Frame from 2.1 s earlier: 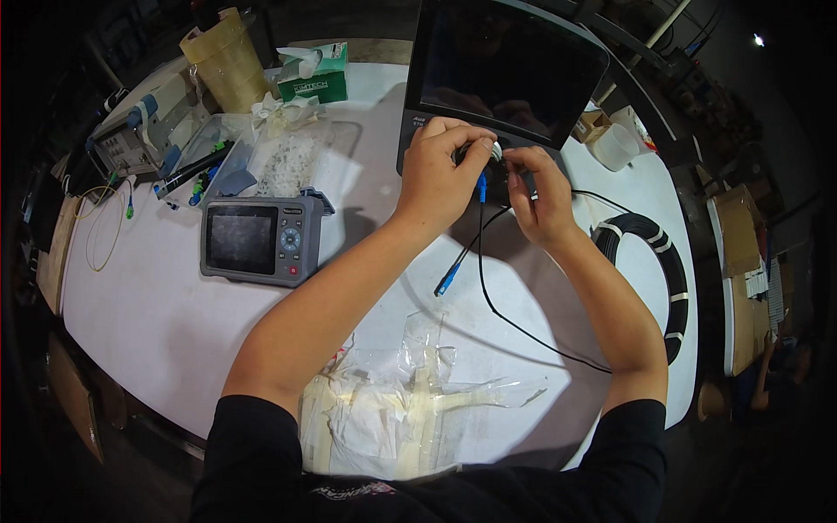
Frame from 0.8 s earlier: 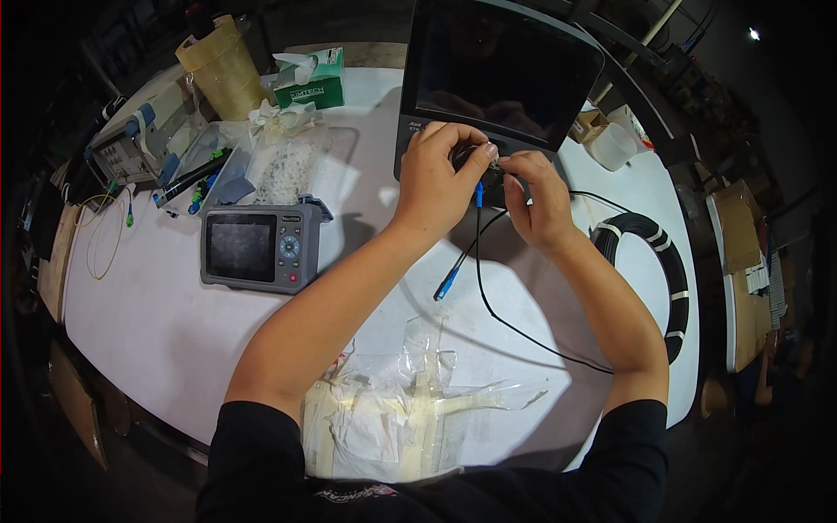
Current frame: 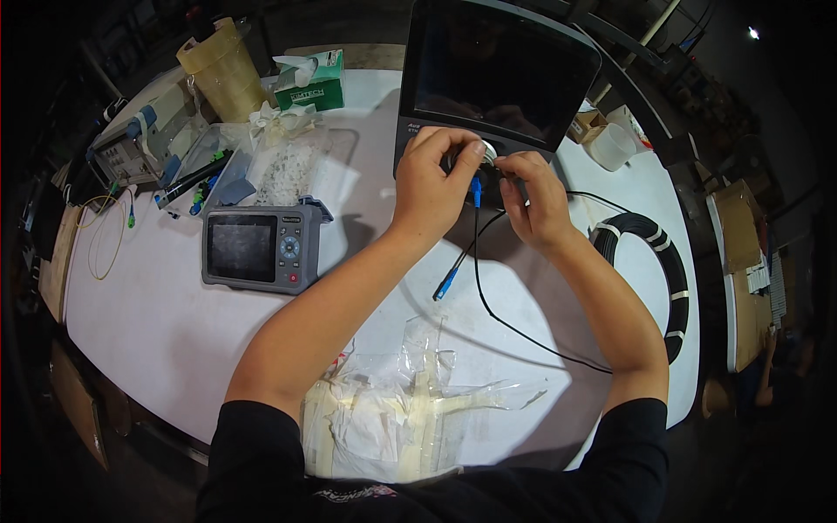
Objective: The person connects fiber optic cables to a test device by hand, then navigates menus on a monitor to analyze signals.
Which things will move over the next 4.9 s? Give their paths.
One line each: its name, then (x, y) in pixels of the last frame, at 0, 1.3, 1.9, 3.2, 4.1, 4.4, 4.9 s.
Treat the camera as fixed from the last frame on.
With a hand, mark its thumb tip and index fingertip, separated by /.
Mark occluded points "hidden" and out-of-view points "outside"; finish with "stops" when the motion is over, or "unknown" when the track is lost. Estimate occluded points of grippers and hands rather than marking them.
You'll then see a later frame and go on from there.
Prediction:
silver focus ring of fiber microscope: (484, 152) (470, 148) stops
left hand: (483, 151)/(475, 150) (448, 139)/(479, 163) (442, 151)/(476, 169) (443, 147)/(479, 169) (440, 153)/(478, 168) (443, 167)/(476, 170) (440, 148)/(479, 166)
right hand: (504, 180)/(500, 161) (476, 195)/(491, 149) stops

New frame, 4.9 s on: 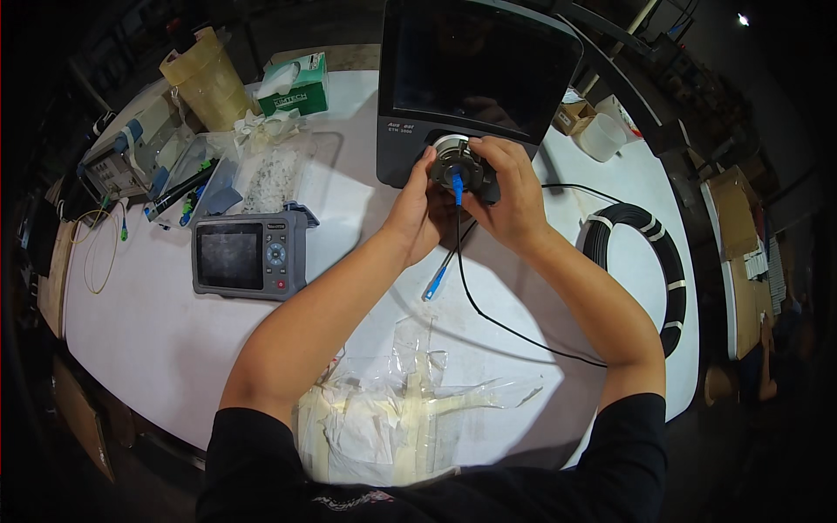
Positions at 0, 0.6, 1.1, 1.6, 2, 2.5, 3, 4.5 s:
black fiber cable end with blue connector: (458, 187) (458, 187) (458, 187) (458, 187) (458, 187) (458, 187) (458, 187) (372, 442)
silver focus ring of fiber microscope: (452, 143) (451, 143) (453, 142) (450, 140) (451, 146) (451, 143) (450, 142) (466, 131)
left hand: (424, 146)/(464, 162) (423, 143)/(467, 162) (424, 147)/(467, 162) (424, 141)/(465, 161) (424, 149)/(465, 167) (424, 152)/(465, 168) (423, 149)/(465, 167) (446, 125)/(487, 160)
right hand: (463, 191)/(472, 143) (468, 186)/(473, 140) (472, 187)/(473, 138) (462, 187)/(472, 131) (464, 190)/(472, 141) (465, 189)/(468, 141) (465, 189)/(469, 140) (410, 450)/(390, 440)

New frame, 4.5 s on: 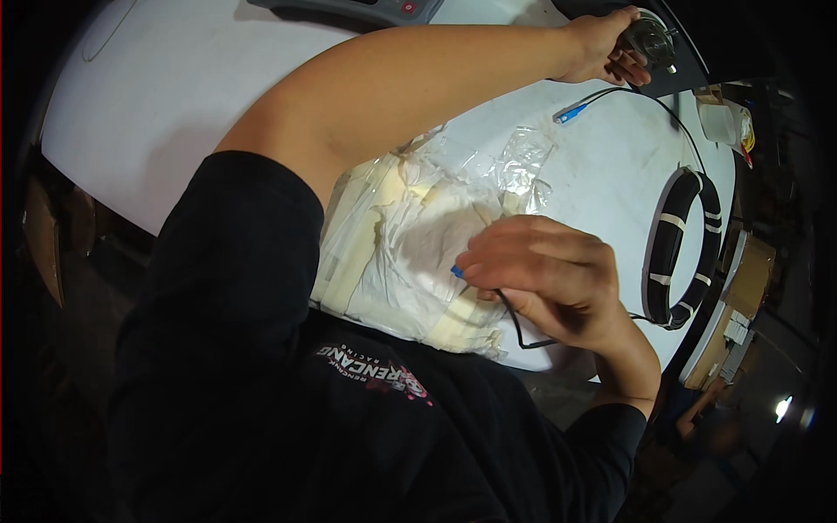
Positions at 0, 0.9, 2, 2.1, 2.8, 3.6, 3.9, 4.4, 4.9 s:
black fiber cable end with blue connector: (460, 272) hidden (432, 268) (439, 277) (437, 269) (444, 257) (447, 265) (462, 250) (453, 246)
right hand: (490, 299)/(479, 277) (450, 289)/(431, 268) (454, 294)/(441, 281) (455, 294)/(444, 283) (455, 290)/(442, 275) (464, 283)/(458, 268) (465, 279)/(456, 265) (469, 265)/(460, 250) (470, 266)/(456, 245)

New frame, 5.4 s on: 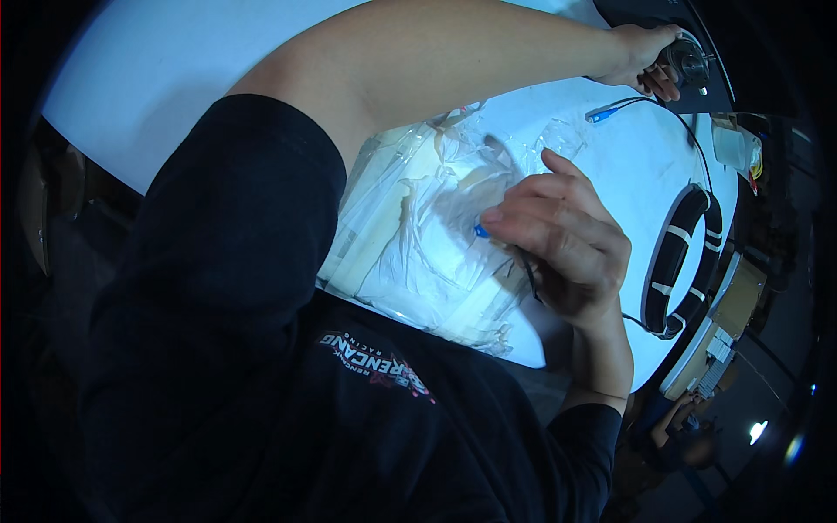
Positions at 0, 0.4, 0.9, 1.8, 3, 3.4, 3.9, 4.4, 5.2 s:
black fiber cable end with blue connector: (483, 231) (490, 223) (485, 230) (481, 239) (690, 118) (676, 86) (679, 95) (681, 93) (679, 77)
left hand: (667, 33)/(672, 82) (666, 33)/(671, 81) (665, 32)/(669, 81) (665, 33)/(669, 81) (631, 71)/(624, 94) (406, 19)/outside (482, 178)/(511, 138) (479, 174)/(503, 138) (497, 153)/(511, 125)
right hand: (497, 245)/(488, 221) (499, 242)/(490, 218) (497, 246)/(487, 219) (486, 257)/(482, 232) (666, 135)/(685, 125) (661, 105)/(669, 95) (668, 115)/(672, 101) (671, 114)/(677, 100) (667, 99)/(686, 85)

